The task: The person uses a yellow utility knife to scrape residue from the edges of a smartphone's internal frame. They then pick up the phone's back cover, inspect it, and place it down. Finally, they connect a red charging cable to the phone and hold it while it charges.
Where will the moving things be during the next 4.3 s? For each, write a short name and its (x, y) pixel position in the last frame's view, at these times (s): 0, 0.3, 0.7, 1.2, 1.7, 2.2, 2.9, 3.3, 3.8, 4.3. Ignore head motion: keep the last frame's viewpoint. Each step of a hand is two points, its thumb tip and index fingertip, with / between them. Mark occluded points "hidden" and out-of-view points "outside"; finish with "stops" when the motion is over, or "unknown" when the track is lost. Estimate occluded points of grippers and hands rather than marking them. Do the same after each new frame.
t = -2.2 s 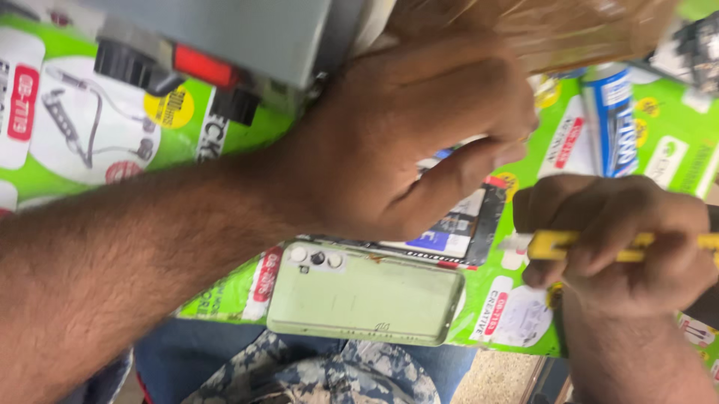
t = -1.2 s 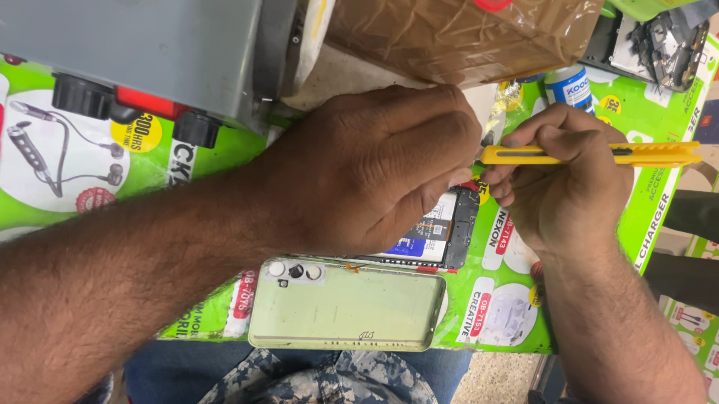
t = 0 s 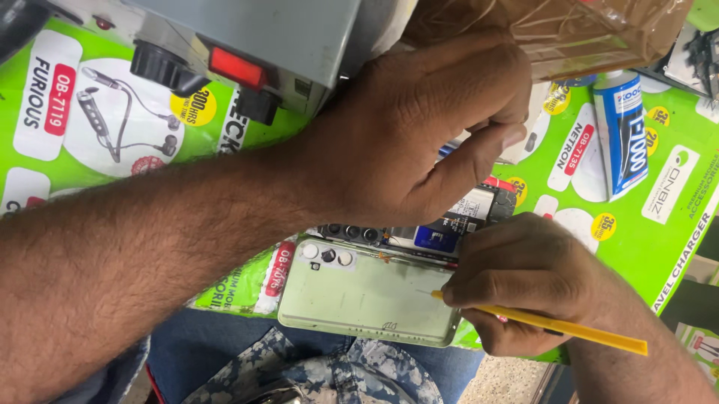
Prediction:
yellow utility knife: (539, 321) (531, 315) (525, 315) (548, 311) (606, 302) (653, 269) (643, 279) (644, 278) (637, 275) (630, 275)
left hand: (489, 130)/(478, 135) (489, 123)/(476, 136) (478, 124)/(471, 135) (479, 128)/(471, 133) (492, 145)/(484, 146) (516, 207)/(509, 188) (523, 201)/(518, 184) (529, 200)/(513, 183) (525, 194)/(515, 181) (524, 195)/(506, 182)
right hand: (465, 303)/(454, 300) (463, 297)/(448, 291) (458, 294)/(447, 291) (469, 295)/(461, 293) (521, 290)/(526, 269) (614, 253)/(629, 212) (608, 254)/(606, 220) (604, 254)/(607, 222) (602, 252)/(605, 220) (596, 259)/(598, 225)

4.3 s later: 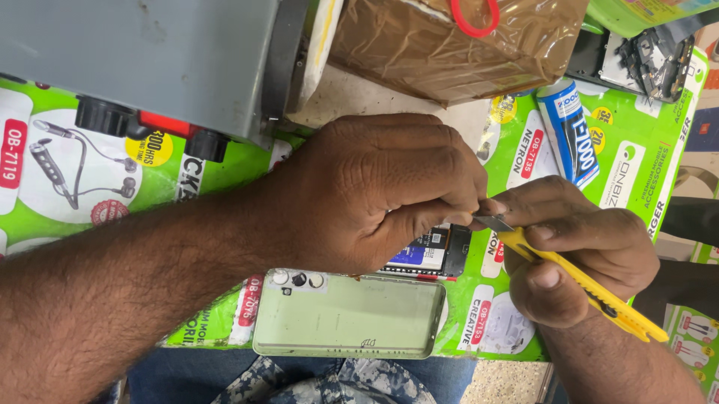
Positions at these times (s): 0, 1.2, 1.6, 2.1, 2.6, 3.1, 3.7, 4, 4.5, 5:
yellow utility knife: (576, 278) (588, 268) (593, 259) (599, 256) (601, 250) (622, 227) (605, 234) (588, 234) (601, 255) (576, 255)
small thin flex cable: (475, 217) hidden hidden hidden (480, 187) (490, 186) (502, 184) (495, 191) (503, 165) (485, 172)
left hand: (470, 221)/(451, 213) (464, 213)/(445, 213) (470, 216)/(463, 204) (469, 217)/(471, 206) (469, 199)/(459, 194) (470, 183)/(463, 186) (481, 199)/(476, 183) (474, 203)/(481, 185) (472, 174)/(466, 167) (464, 182)/(459, 180)
right hand: (545, 267)/(545, 232) (560, 249)/(552, 213) (566, 236)/(559, 202) (577, 236)/(571, 199) (578, 223)/(568, 191) (596, 195)/(580, 171) (579, 215)/(573, 182) (561, 217)/(548, 196) (574, 239)/(571, 192) (556, 241)/(552, 196)

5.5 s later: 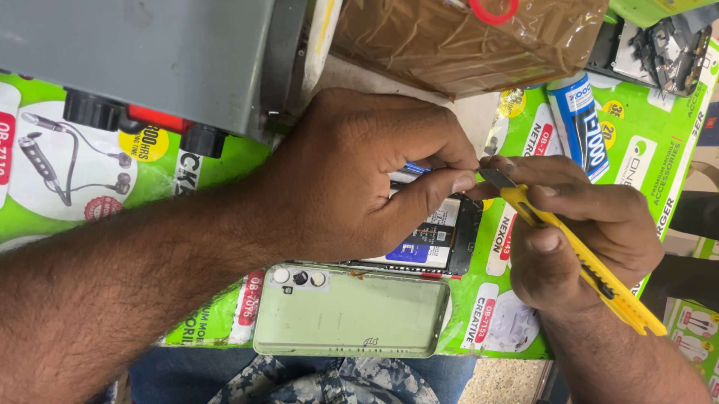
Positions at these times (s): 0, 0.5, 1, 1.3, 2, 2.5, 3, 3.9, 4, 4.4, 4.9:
yellow utility knife: (576, 251) (562, 258) (612, 225) (564, 247) (592, 270) (598, 252) (593, 248) (704, 258) (701, 260) (679, 266) (665, 266)
small thin flex cable: (479, 169) (477, 168) (478, 190) (479, 201) (478, 223) (499, 205) (496, 210) (501, 177) (503, 184) stops
left hand: (456, 182)/(453, 178) (460, 180)/(453, 178) (470, 209)/(465, 191) (470, 220)/(469, 195) (503, 244)/(512, 231) (472, 221)/(473, 209) (472, 221)/(466, 211) (476, 192)/(483, 177) (474, 194)/(486, 180) (480, 193)/(490, 182) (477, 187)/(486, 185)
right hand: (550, 231)/(546, 193) (535, 229)/(542, 199) (545, 196)/(594, 172) (498, 210)/(537, 211) (503, 239)/(551, 219) (501, 226)/(575, 212) (504, 224)/(566, 206) (645, 232)/(583, 181) (651, 234)/(580, 183) (605, 242)/(575, 181) (595, 243)/(567, 181)

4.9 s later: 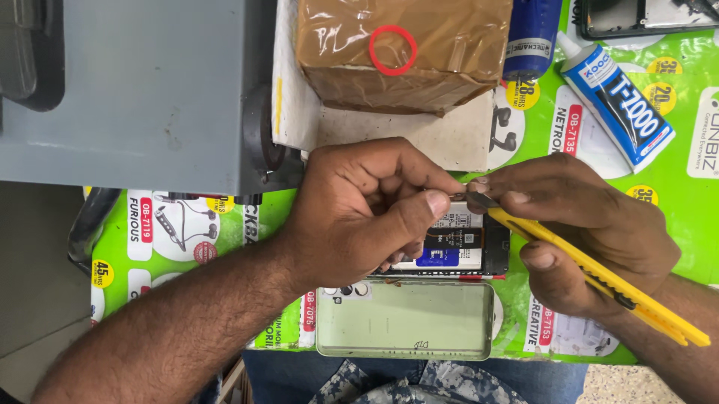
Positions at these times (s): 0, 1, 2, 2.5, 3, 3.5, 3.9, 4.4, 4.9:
yellow utility knife: (592, 272) (584, 264) (581, 264) (578, 264) (575, 259) (576, 262) (583, 267) (576, 274) (584, 249)
right hand: (524, 249)/(511, 194) (520, 241)/(507, 188) (523, 241)/(507, 191) (523, 241)/(507, 191) (519, 239)/(502, 189) (519, 240)/(504, 188) (526, 238)/(515, 189) (512, 261)/(520, 216) (522, 244)/(512, 204)

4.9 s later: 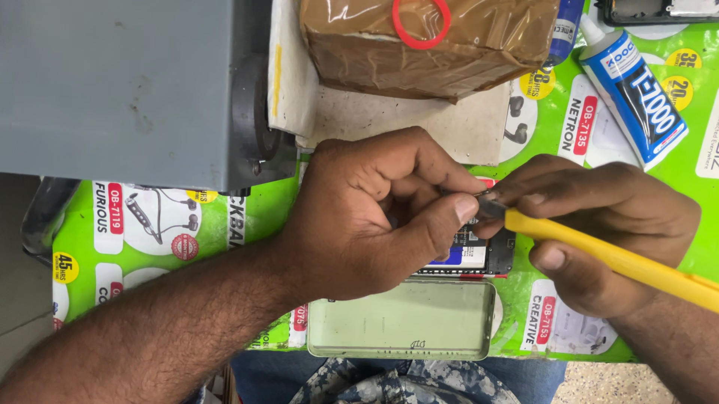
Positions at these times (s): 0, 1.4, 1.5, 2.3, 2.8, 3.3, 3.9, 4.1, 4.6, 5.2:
yellow utility knife: (613, 256) (607, 245) (607, 246) (605, 239) (603, 237) (603, 236) (601, 241) (599, 238) (601, 229) (601, 225)
left hand: (458, 209)/(463, 200) (456, 208)/(457, 204) (456, 208)/(457, 204) (453, 206)/(451, 205) (453, 207)/(451, 205) (452, 204)/(452, 203) (450, 202)/(453, 200) (452, 200)/(455, 197) (453, 200)/(453, 196) (454, 215)/(452, 209)
right hand: (544, 248)/(532, 203) (549, 245)/(527, 205) (550, 245)/(528, 205) (557, 241)/(526, 201) (558, 236)/(530, 199) (558, 240)/(533, 204) (556, 241)/(535, 202) (555, 240)/(533, 201) (561, 227)/(532, 197) (570, 222)/(531, 201)

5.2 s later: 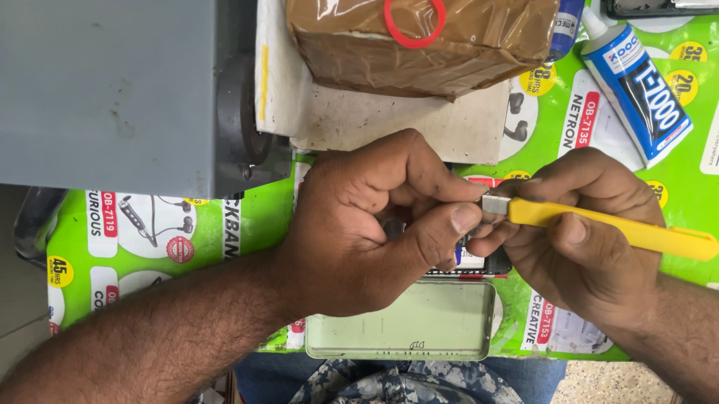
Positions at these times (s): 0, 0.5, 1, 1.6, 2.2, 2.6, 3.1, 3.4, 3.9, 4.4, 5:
yellow utility knife: (608, 228) (612, 229) (611, 241) (611, 247) (615, 241) (615, 240) (608, 239) (606, 238) (605, 234) (604, 240) (606, 246)
left hand: (458, 218)/(455, 212) (458, 215)/(453, 214) (456, 211)/(450, 207) (454, 210)/(454, 201) (457, 219)/(454, 209) (460, 219)/(460, 211) (461, 226)/(460, 220) (464, 228)/(455, 226) (462, 233)/(454, 227) (470, 237)/(460, 230) (468, 236)/(456, 228)
right hand: (576, 224)/(535, 203) (577, 227)/(543, 204) (568, 243)/(540, 204) (565, 246)/(544, 206) (578, 234)/(548, 210) (578, 234)/(544, 210) (577, 231)/(539, 213) (578, 230)/(540, 212) (573, 225)/(540, 210) (576, 228)/(542, 215) (573, 243)/(543, 224)

